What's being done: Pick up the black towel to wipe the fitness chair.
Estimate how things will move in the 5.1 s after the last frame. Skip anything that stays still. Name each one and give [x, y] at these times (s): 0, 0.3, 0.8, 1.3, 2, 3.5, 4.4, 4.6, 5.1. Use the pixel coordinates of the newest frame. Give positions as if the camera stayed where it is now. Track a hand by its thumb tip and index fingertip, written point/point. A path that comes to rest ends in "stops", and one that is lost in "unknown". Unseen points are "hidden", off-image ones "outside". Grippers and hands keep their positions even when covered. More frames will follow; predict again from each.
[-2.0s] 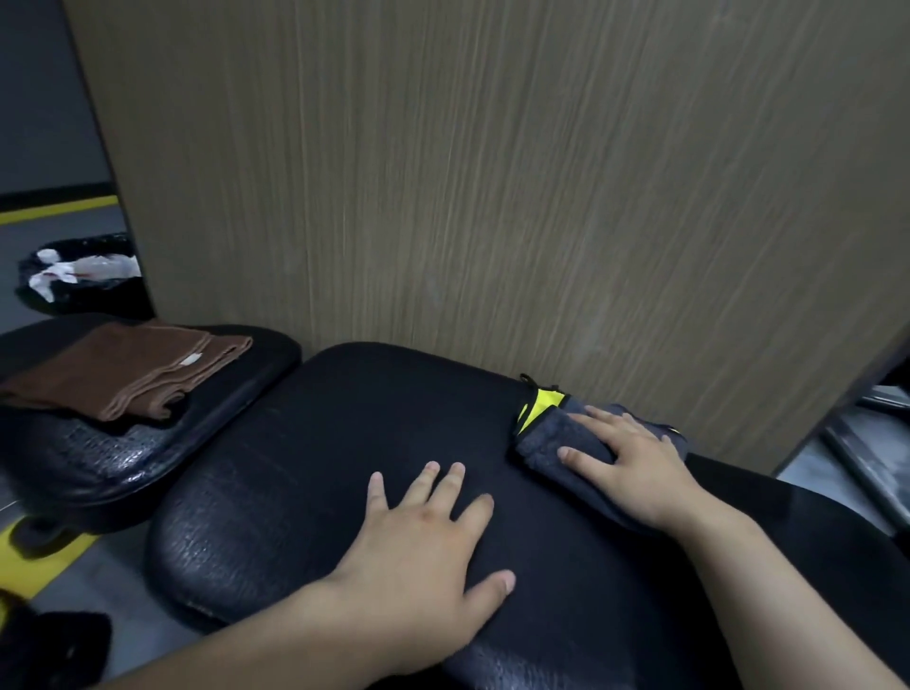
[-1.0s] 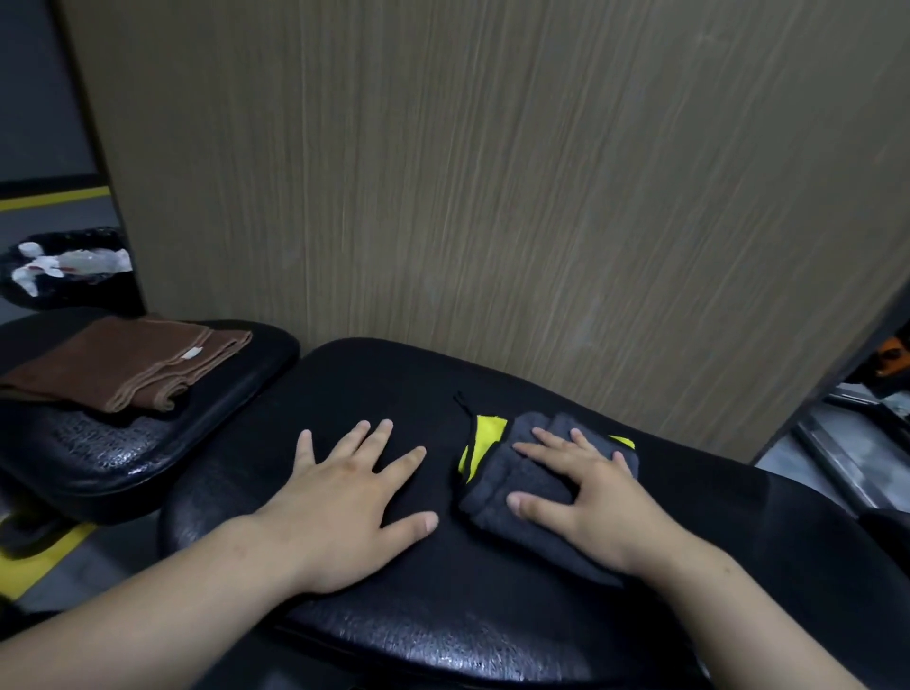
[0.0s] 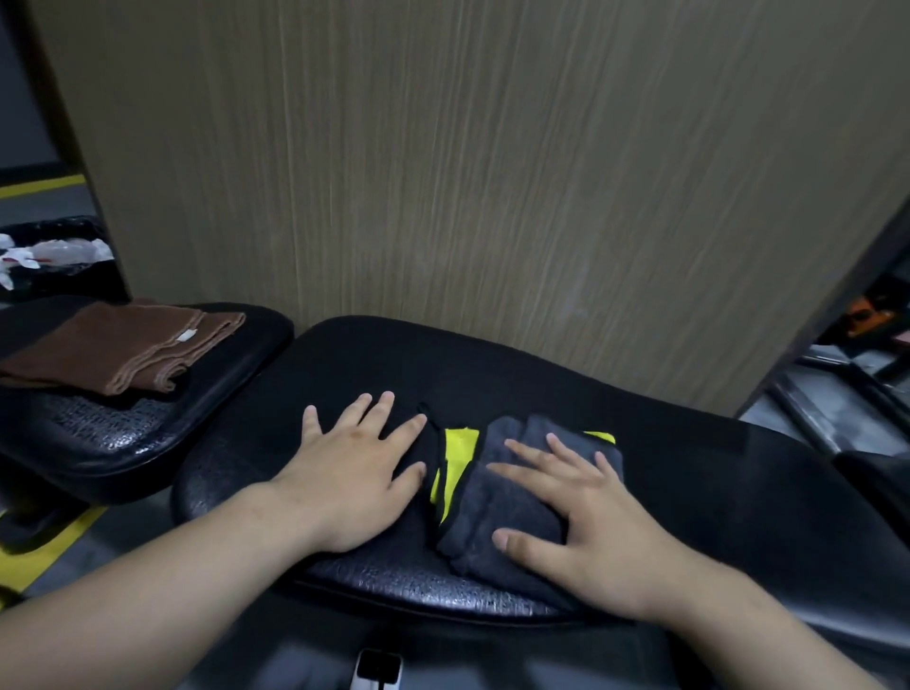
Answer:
black towel with yellow trim: [523, 501] [509, 528] [532, 421] [533, 406] [443, 502] [398, 471] [385, 435] [329, 477] [397, 376]
left hand: [422, 460]/[422, 405] [419, 454]/[423, 406] [414, 445]/[421, 403] [410, 446]/[417, 405] [352, 420]/[349, 381] [278, 397]/[307, 376] [260, 398]/[279, 372] [256, 391]/[272, 363] [230, 394]/[246, 368]
right hand: [501, 535]/[485, 455] [467, 554]/[476, 458] [480, 404]/[514, 377] [486, 398]/[503, 369] [384, 522]/[414, 435] [334, 467]/[379, 403] [322, 443]/[361, 386] [260, 502]/[310, 414] [339, 362]/[380, 338]

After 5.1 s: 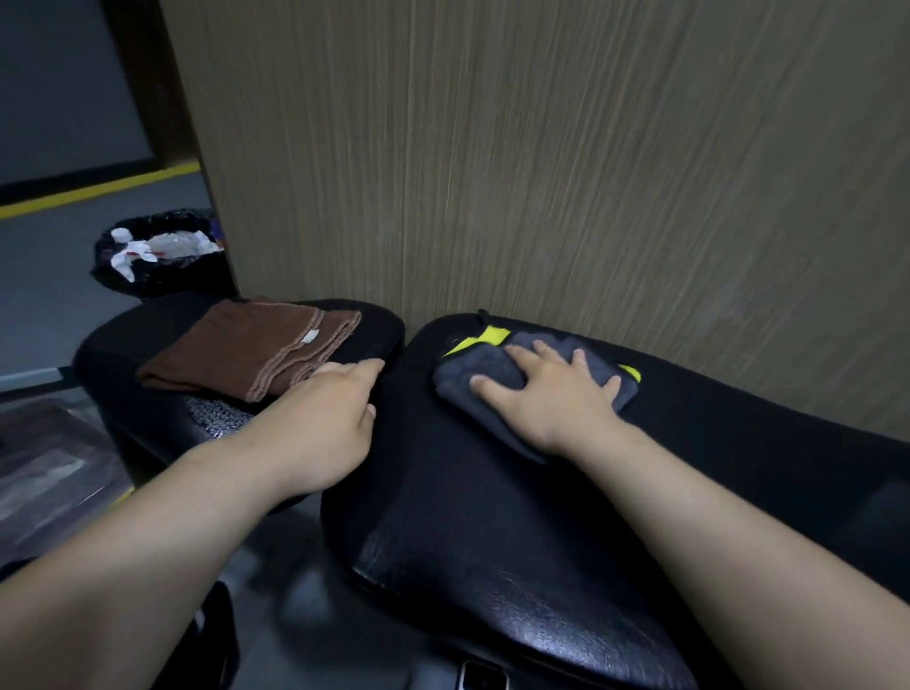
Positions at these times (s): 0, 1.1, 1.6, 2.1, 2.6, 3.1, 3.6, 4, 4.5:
black towel with yellow trim: [533, 387] [439, 474] [452, 346] [410, 488] [443, 401] [448, 340] [517, 340] [614, 366] [780, 427]
left hand: [364, 403]/[375, 374] [354, 394]/[375, 381] [347, 404]/[328, 343] [312, 381]/[329, 349] [319, 359]/[325, 345] [425, 388]/[400, 343] [507, 406]/[484, 359] [571, 427]/[541, 376] [708, 467]/[662, 411]
right hand: [475, 371]/[507, 342] [373, 500]/[413, 406] [397, 342]/[422, 313] [361, 542]/[370, 425] [384, 410]/[410, 352] [415, 324]/[425, 310] [494, 323]/[501, 318] [596, 348]/[591, 339] [767, 410]/[739, 385]

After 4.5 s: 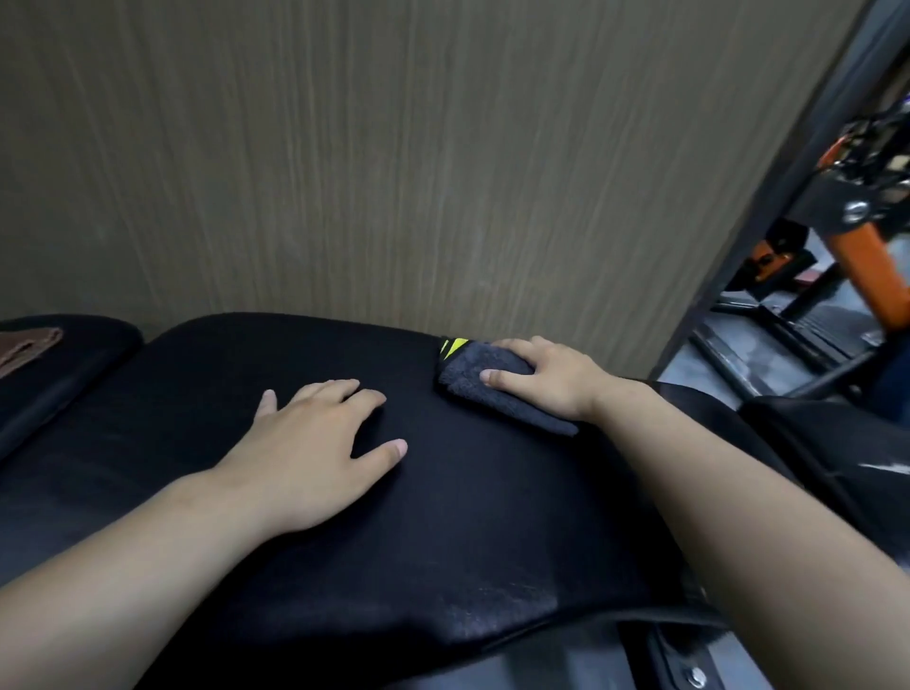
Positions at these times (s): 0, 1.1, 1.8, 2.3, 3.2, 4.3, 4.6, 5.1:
black towel with yellow trim: [509, 381] [741, 482] [704, 572] [491, 585] [76, 586] [113, 393] [140, 432] [308, 500]
brown towel: [21, 349] [21, 349] [21, 349] [21, 349] [21, 349] [21, 349] outside [48, 395]
left hand: [406, 433]/[387, 385] [551, 514]/[510, 438] [423, 493]/[408, 447] [226, 493]/[243, 469] outside outside outside outside/[32, 419]
right hand: [484, 368]/[485, 348] [717, 465]/[718, 427] [639, 629]/[658, 529] [436, 687]/[471, 550] outside/[64, 578] outside/[87, 347] [50, 435]/[107, 373] [245, 522]/[287, 437]

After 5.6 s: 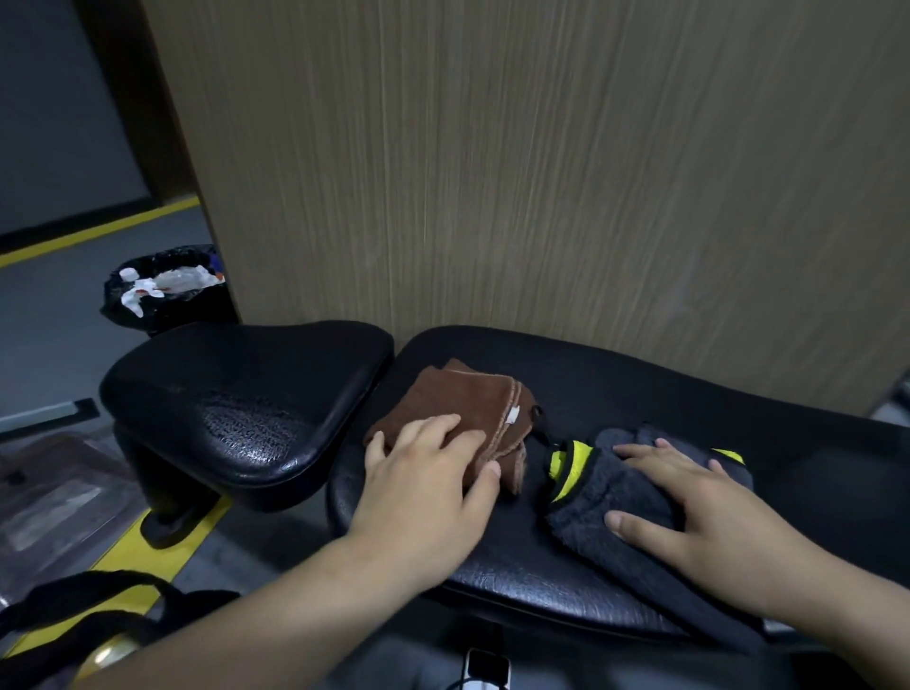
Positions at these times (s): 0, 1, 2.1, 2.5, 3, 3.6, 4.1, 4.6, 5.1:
black towel with yellow trim: [651, 519] [387, 286] [271, 427] [302, 373] [308, 350] [211, 378] [131, 364] [194, 331] [294, 329]
brown towel: [455, 424] [334, 420] stops
left hand: [493, 454]/[486, 422] [235, 388]/[245, 391] [153, 421]/[184, 385] [161, 416]/[174, 384] [202, 430]/[147, 384] [179, 453]/[81, 388] [192, 446]/[60, 358] [228, 431]/[197, 368] [242, 432]/[207, 370]
right hand: [612, 520]/[598, 463] [359, 256]/[377, 250] [213, 460]/[231, 391] [250, 383]/[278, 340] [265, 358]/[285, 323] [143, 399]/[174, 345] [75, 374]/[83, 354] [168, 328]/[162, 323] [270, 323]/[270, 318]

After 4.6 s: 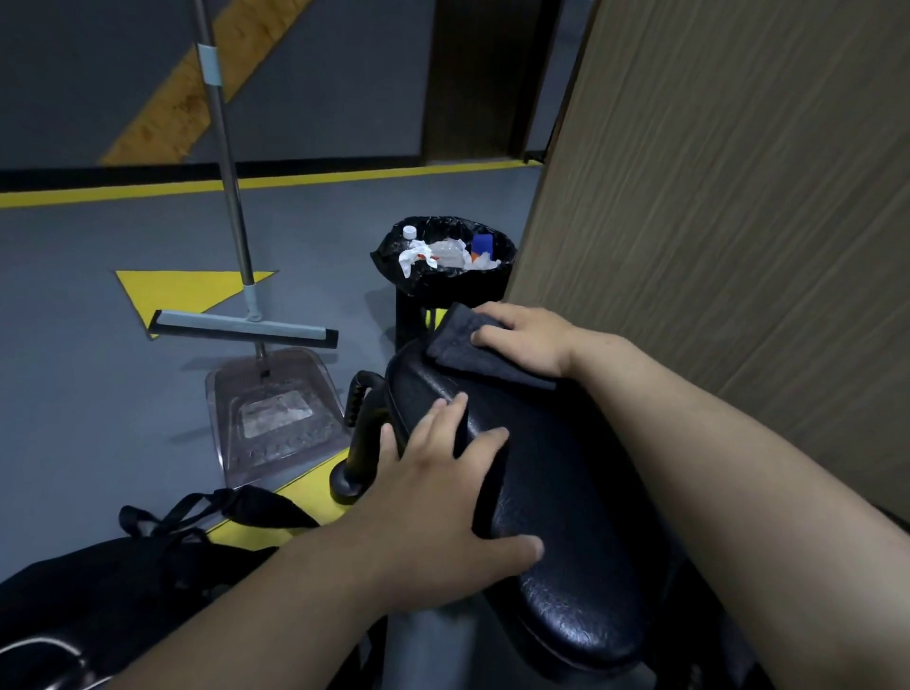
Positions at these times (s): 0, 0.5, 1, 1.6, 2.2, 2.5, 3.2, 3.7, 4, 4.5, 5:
black towel with yellow trim: [492, 346] [601, 391] [657, 435] [571, 568] [479, 440] [439, 394] [568, 410] [631, 498] [587, 451] [603, 478] [603, 478]
left hand: [537, 539]/[510, 415] [564, 562]/[514, 419] [558, 559]/[512, 424] [416, 460]/[430, 405] [358, 426]/[370, 384] [338, 423]/[349, 380] [427, 429]/[444, 379] [494, 439]/[504, 411] [520, 427]/[489, 385] [637, 467]/[601, 405] outside
right hand: [473, 334]/[462, 321] [584, 376]/[572, 362] [632, 437]/[649, 398] [471, 631]/[536, 553] [395, 445]/[440, 371] [378, 434]/[388, 351] [547, 412]/[527, 374] [561, 484]/[599, 428] [525, 456]/[545, 400] [851, 601]/[784, 522] outside

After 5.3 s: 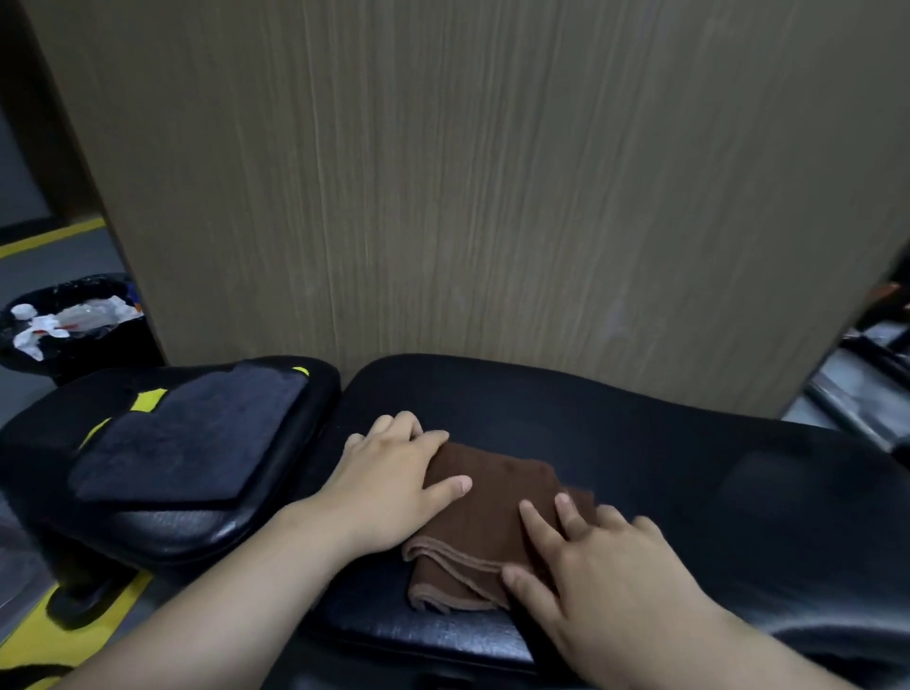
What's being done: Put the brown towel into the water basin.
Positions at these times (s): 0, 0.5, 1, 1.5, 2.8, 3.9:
brown towel: [491, 524] [509, 535] [562, 552] outside outside outside
left hand: [469, 469]/[454, 420] [478, 466]/[471, 446] [496, 478]/[486, 448] [723, 482]/[729, 478] outside outside
right hand: [511, 552]/[510, 484] [518, 509]/[543, 465] [572, 510]/[600, 499] [865, 514]/[892, 491] unknown

